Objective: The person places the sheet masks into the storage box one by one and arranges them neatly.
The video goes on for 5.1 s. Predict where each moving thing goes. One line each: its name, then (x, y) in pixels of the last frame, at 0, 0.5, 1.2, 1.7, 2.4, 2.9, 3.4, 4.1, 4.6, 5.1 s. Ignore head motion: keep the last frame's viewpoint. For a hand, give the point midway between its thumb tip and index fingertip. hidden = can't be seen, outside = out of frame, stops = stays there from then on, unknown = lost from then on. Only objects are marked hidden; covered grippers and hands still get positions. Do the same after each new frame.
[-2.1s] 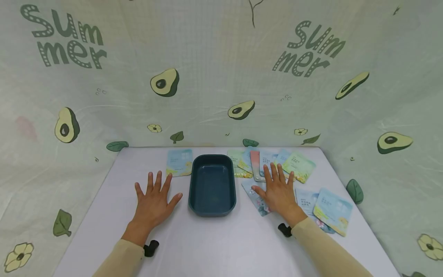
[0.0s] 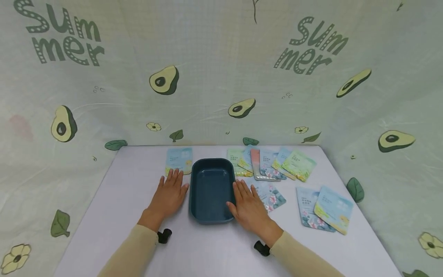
blue and yellow sheet mask packet: (179, 161) (179, 161) (172, 185) (173, 186) (172, 186) (171, 182) (172, 177) stops
left hand: (184, 180) (184, 178) (172, 205) (170, 181) (169, 182) (166, 178) (165, 174) (164, 172) (160, 165) (161, 168)

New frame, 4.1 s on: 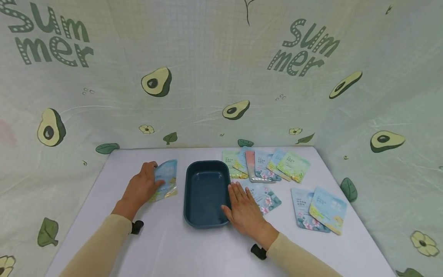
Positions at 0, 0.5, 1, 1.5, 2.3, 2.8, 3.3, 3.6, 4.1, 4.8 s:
blue and yellow sheet mask packet: (164, 181) (163, 179) (165, 180) (161, 177) (185, 170) (198, 180) (199, 183) (201, 184) stops
left hand: (157, 175) (153, 169) (154, 171) (151, 168) (174, 161) (191, 171) (193, 174) (196, 174) (197, 174) (193, 170)

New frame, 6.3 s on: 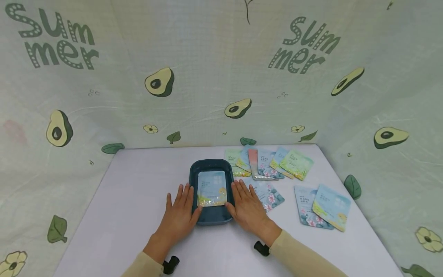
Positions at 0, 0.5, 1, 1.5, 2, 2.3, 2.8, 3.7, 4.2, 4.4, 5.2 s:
blue floral sheet mask packet: (268, 196) (268, 196) (265, 195) (262, 199) (262, 204) (262, 204) (263, 203) (262, 195) (262, 190) (261, 188) (241, 167)
right hand: (230, 196) (230, 196) (251, 195) (271, 208) (270, 199) (267, 197) (269, 196) (270, 185) (269, 181) (269, 178) (251, 158)

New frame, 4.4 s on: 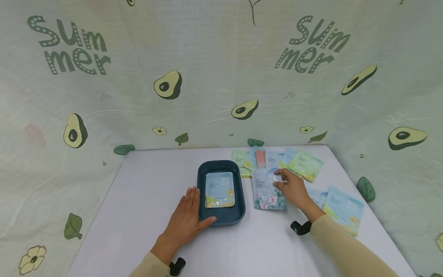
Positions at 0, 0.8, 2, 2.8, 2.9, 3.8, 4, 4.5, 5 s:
blue floral sheet mask packet: (269, 189) (248, 168) (216, 187) (219, 189) stops
blue and yellow sheet mask packet: (344, 210) (344, 210) (344, 210) (344, 210) (344, 210) (343, 206) (340, 206) (306, 200) (274, 198)
right hand: (277, 179) (258, 159) (222, 176) (251, 175) (262, 178) (336, 206) (326, 206) (290, 207) (259, 215)

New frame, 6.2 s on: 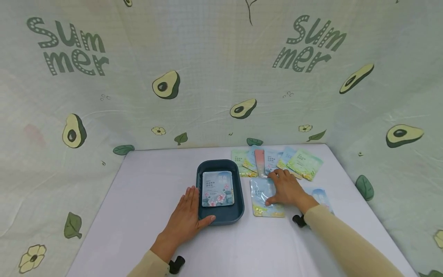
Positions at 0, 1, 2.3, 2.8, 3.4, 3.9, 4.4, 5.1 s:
blue and yellow sheet mask packet: (267, 197) (266, 193) (257, 173) (236, 167) (217, 181) (214, 185) (215, 187) (217, 188)
right hand: (269, 192) (270, 185) (264, 167) (241, 161) (220, 173) (219, 178) (224, 174) (280, 184)

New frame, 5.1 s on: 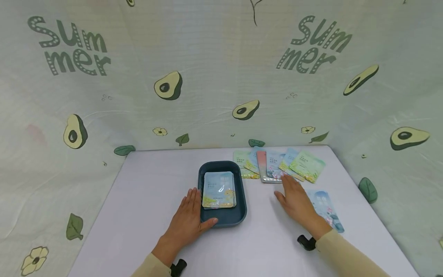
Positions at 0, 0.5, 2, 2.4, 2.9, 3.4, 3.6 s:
blue floral sheet mask packet: (324, 209) (318, 210) (265, 204) (266, 204) (265, 205) (264, 196) (263, 195)
right hand: (283, 186) (333, 212) (266, 206) (262, 197) (262, 196) (265, 186) (264, 184)

